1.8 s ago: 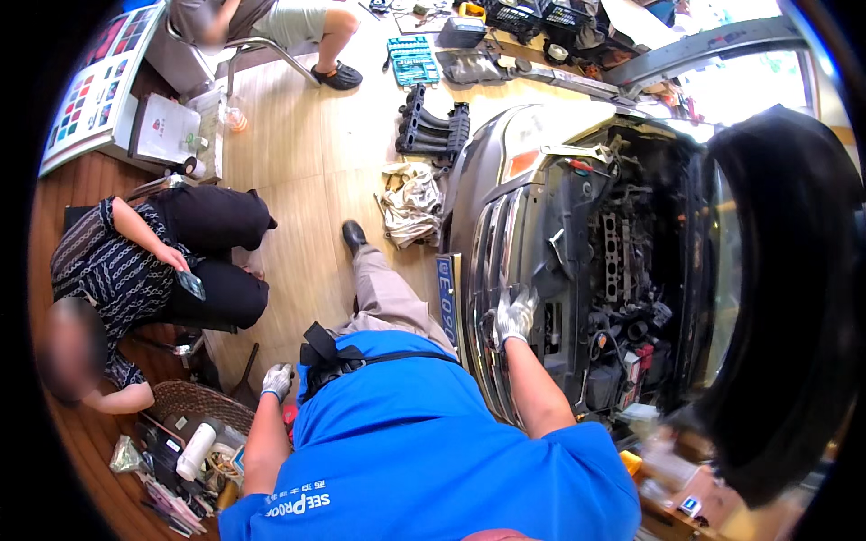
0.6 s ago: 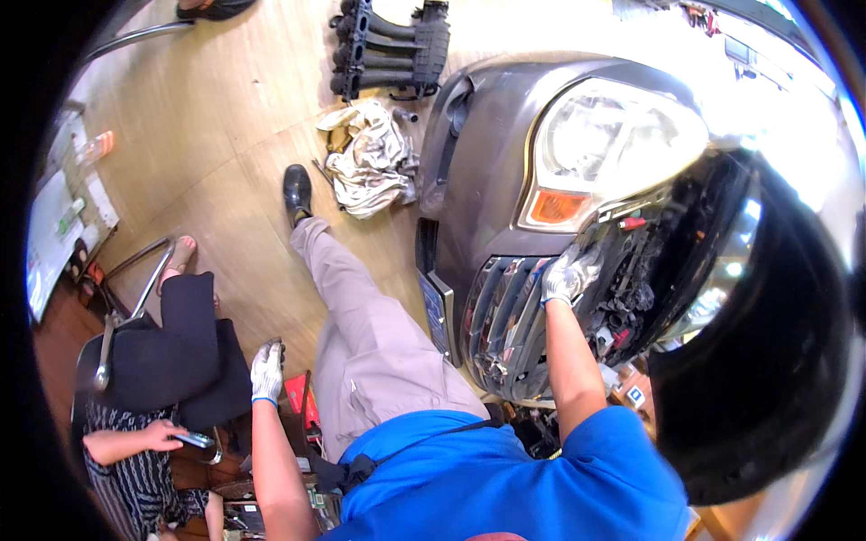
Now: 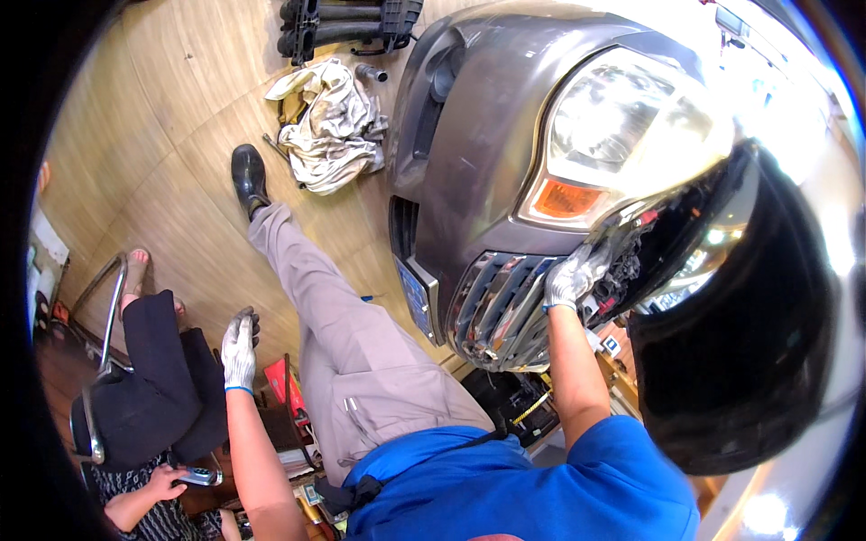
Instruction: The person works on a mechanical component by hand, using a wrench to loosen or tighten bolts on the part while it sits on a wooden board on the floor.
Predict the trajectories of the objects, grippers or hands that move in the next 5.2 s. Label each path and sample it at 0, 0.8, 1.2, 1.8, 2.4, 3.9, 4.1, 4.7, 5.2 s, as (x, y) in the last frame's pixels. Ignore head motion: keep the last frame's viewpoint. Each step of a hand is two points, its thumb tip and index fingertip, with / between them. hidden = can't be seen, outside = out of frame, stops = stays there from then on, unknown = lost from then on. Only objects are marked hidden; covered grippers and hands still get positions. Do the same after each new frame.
left hand: (246, 318)/(250, 310) (228, 319)/(233, 311) (183, 318)/(189, 307) (159, 395)/(156, 373) (136, 391)/(123, 368) (74, 341)/(74, 330) (86, 359)/(81, 345) unknown
right hand: (588, 240)/(609, 233) (574, 242)/(602, 241) (562, 232)/(596, 232) (552, 215)/(581, 215) (558, 209)/(580, 212) (410, 240)/(410, 224) (414, 250)/(407, 242) (396, 129)/(381, 151) outside

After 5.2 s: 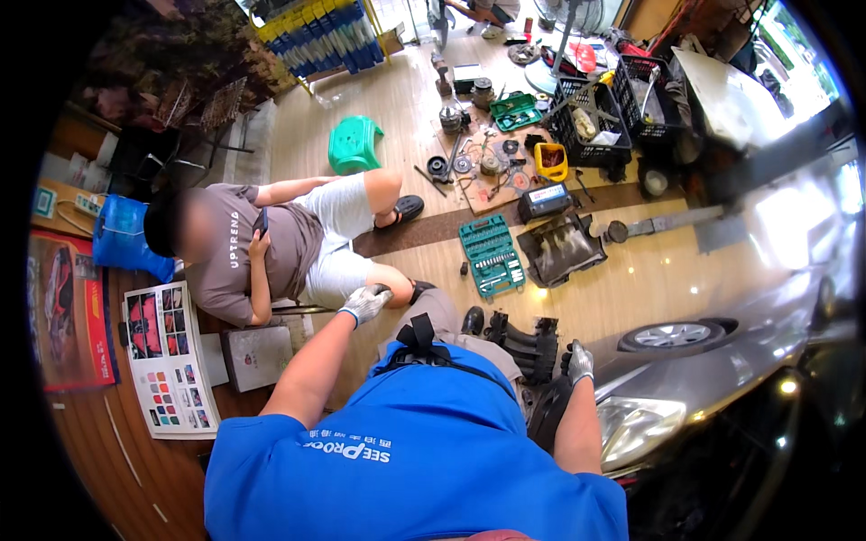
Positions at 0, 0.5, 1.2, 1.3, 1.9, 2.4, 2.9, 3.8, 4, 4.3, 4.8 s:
green plastic stool: (355, 143) (355, 143) (355, 143) (355, 143) (355, 143) (355, 143) (355, 143) (355, 143) (355, 143) (363, 129) (381, 109)
left hand: (390, 296)/(387, 293) (388, 269)/(384, 269) (382, 162)/(381, 166) (377, 149)/(376, 153) (357, 118)/(361, 126) (331, 68)/(331, 77) (340, 53)/(335, 60) (395, 36)/(391, 43) (396, 46)/(393, 53) (397, 54)/(393, 61) (407, 90)/(401, 97)
right hand: (577, 340)/(569, 348) (543, 388)/(539, 398) (553, 216)/(549, 225) (547, 198)/(544, 211) (515, 132)/(520, 132) (450, 61)/(450, 68) (421, 66)/(426, 78) (370, 73)/(377, 88) (377, 62)/(389, 75) (365, 68)/(370, 78) (361, 78)/(359, 84)

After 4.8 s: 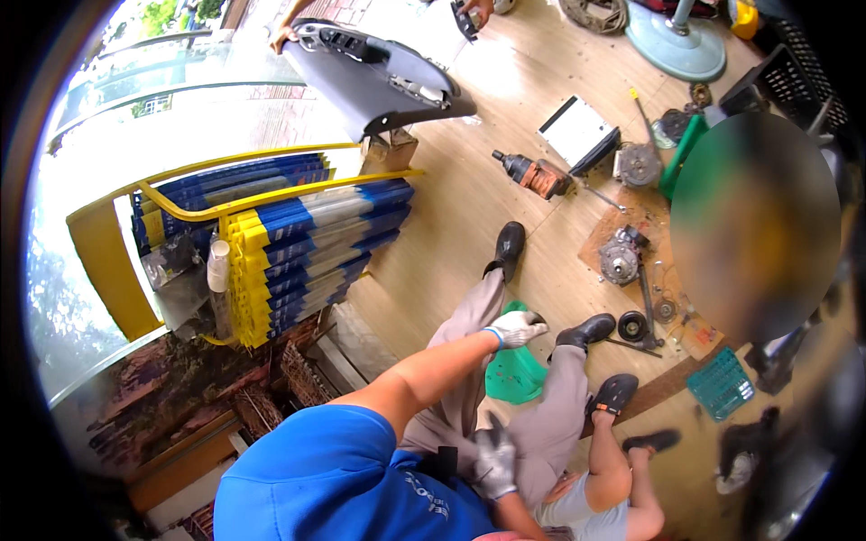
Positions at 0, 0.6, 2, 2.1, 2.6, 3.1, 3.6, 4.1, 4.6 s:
left hand: (548, 327)/(540, 325) (580, 318)/(574, 315) (590, 293)/(584, 288) (588, 289)/(581, 283) (603, 274)/(596, 263) (609, 286)/(602, 269) (600, 307)/(600, 290) (620, 302)/(623, 284) (624, 297)/(626, 280)
right hand: (483, 433)/(485, 426) (647, 383)/(642, 378) (614, 292)/(618, 281) (622, 290)/(626, 279) (676, 312)/(681, 296) (650, 342)/(667, 322) (664, 319)/(678, 303) (655, 306)/(669, 293) (638, 309)/(648, 297)

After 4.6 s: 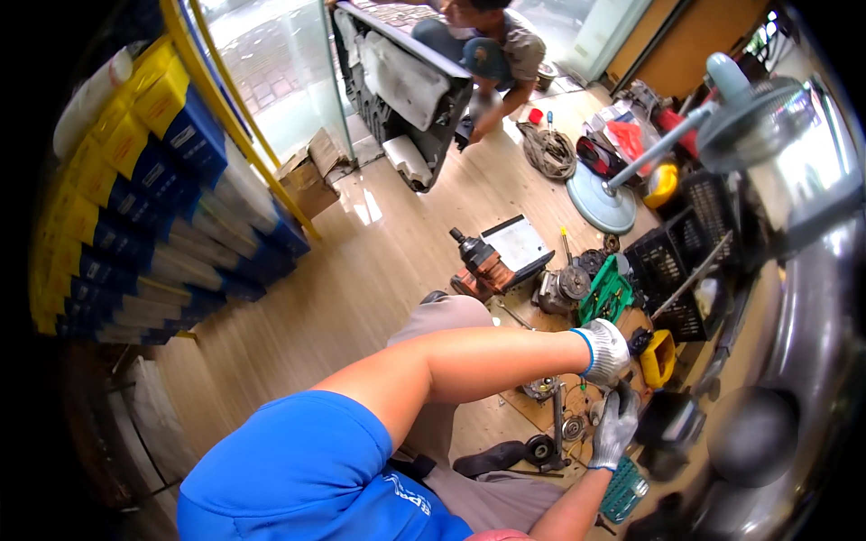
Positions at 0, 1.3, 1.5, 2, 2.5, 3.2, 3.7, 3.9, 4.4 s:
small black and grey mechanical component: (599, 410) (580, 390) (608, 388) (595, 410) (592, 416) stops
left hand: (609, 380)/(605, 366) (677, 335)/(677, 342) (675, 345)/(658, 340) (664, 387)/(644, 390) (664, 394)/(647, 389) (661, 394)/(646, 390) (658, 391)/(641, 391) stops
right hand: (616, 393)/(621, 383) (603, 375)/(596, 372) (639, 380)/(630, 370) (640, 398)/(642, 374) (637, 391)/(639, 376) (635, 392)/(638, 382) (636, 391)/(636, 375) stops

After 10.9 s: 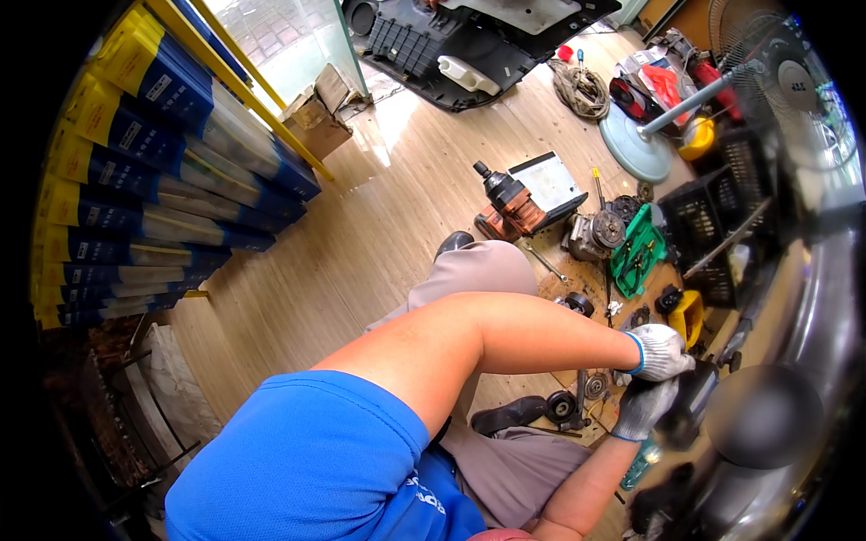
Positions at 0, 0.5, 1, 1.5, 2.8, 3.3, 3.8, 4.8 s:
small black and grey mechanical component: (640, 385) (639, 385) (638, 385) (639, 385) (648, 399) hidden hidden (670, 372)
left hand: (689, 365)/(671, 360) (689, 364)/(670, 361) (690, 366)/(673, 361) (688, 371)/(672, 363) (692, 389)/(676, 374) (667, 396)/(661, 375) (669, 394)/(662, 372) (715, 293)/(704, 271)
right hand: (676, 367)/(671, 348) (672, 367)/(669, 350) (673, 371)/(670, 352) (674, 367)/(675, 346) (674, 386)/(670, 360) (668, 388)/(658, 360) (647, 379)/(661, 368) (691, 370)/(691, 354)

